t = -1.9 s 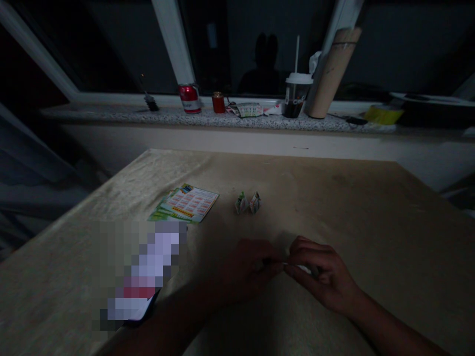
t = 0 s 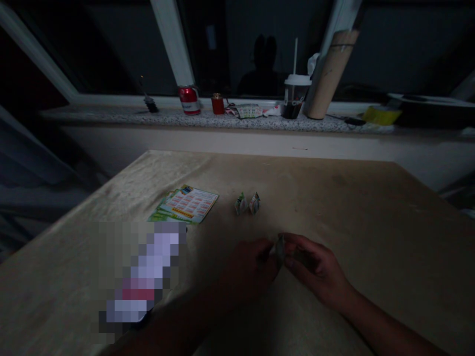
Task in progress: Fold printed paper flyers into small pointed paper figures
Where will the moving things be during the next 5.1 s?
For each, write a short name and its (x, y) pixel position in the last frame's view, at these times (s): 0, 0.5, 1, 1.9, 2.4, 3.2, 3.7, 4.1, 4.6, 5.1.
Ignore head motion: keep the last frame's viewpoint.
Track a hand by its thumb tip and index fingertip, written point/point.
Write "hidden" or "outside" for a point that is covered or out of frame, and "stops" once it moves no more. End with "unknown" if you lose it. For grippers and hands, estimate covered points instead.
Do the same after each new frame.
small folded pointed paper figure: (280, 248) (280, 249) (278, 249) (283, 253) (278, 253) (277, 247) (259, 202) (253, 199) (254, 202) (252, 204)
left hand: (276, 259)/(275, 268) (277, 260)/(279, 266) (282, 256)/(281, 263) (277, 263)/(283, 261) (275, 253)/(275, 262) (273, 249)/(276, 251) (249, 221)/(256, 223) (257, 232)/(257, 225) (258, 234)/(258, 228) (228, 212)/(228, 209)
right hand: (285, 261)/(279, 243) (281, 265)/(276, 246) (281, 264)/(276, 247) (286, 252)/(289, 264) (286, 253)/(276, 249) (280, 257)/(273, 248) (263, 209)/(264, 214) (260, 202)/(263, 208) (255, 208)/(255, 201) (257, 205)/(256, 205)

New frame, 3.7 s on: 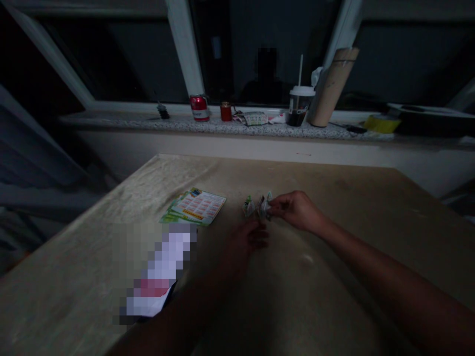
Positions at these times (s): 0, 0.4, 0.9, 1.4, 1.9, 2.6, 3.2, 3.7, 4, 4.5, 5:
green and white printed flyer: (201, 206) (201, 206) (201, 206) (201, 206) (201, 201) (259, 205) (299, 243) (294, 251) (293, 253) stops
left hand: (257, 223)/(264, 225) (265, 234)/(264, 227) (266, 235)/(265, 230) (237, 214)/(236, 212) (209, 214)/(211, 216) (263, 221)/(261, 226) (286, 244)/(273, 236) unknown
right hand: (270, 212)/(271, 217) (266, 205)/(269, 211) (261, 211)/(260, 205) (263, 208)/(262, 209) (265, 217)/(260, 218) (288, 247)/(283, 225) (304, 240)/(299, 230) (295, 247)/(294, 238) (300, 240)/(294, 238) stops

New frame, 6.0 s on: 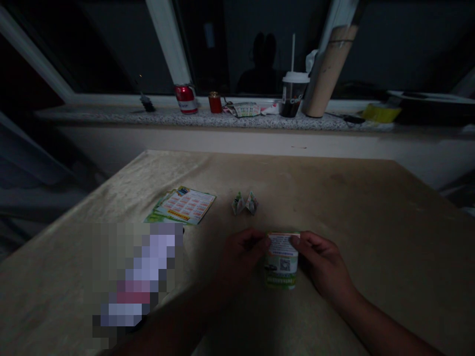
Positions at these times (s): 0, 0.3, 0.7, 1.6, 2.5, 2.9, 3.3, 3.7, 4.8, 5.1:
green and white printed flyer: (281, 260) (280, 261) (282, 261) (272, 246) (275, 244) (282, 253) (284, 259) (284, 259) (285, 266) (281, 262)
left hand: (270, 241)/(270, 245) (270, 241)/(270, 245) (269, 239)/(270, 245) (259, 229)/(259, 233) (269, 239)/(262, 254) (271, 238)/(268, 244) (273, 244)/(267, 255) (273, 243)/(268, 251) (274, 244)/(268, 254) (270, 241)/(266, 250)
right hand: (292, 239)/(289, 247) (292, 240)/(290, 250) (289, 240)/(283, 242) (284, 250)/(281, 247) (289, 257)/(286, 254) (282, 257)/(278, 253) (287, 248)/(285, 249) (286, 249)/(286, 251) (292, 246)/(292, 250) (295, 241)/(290, 241)

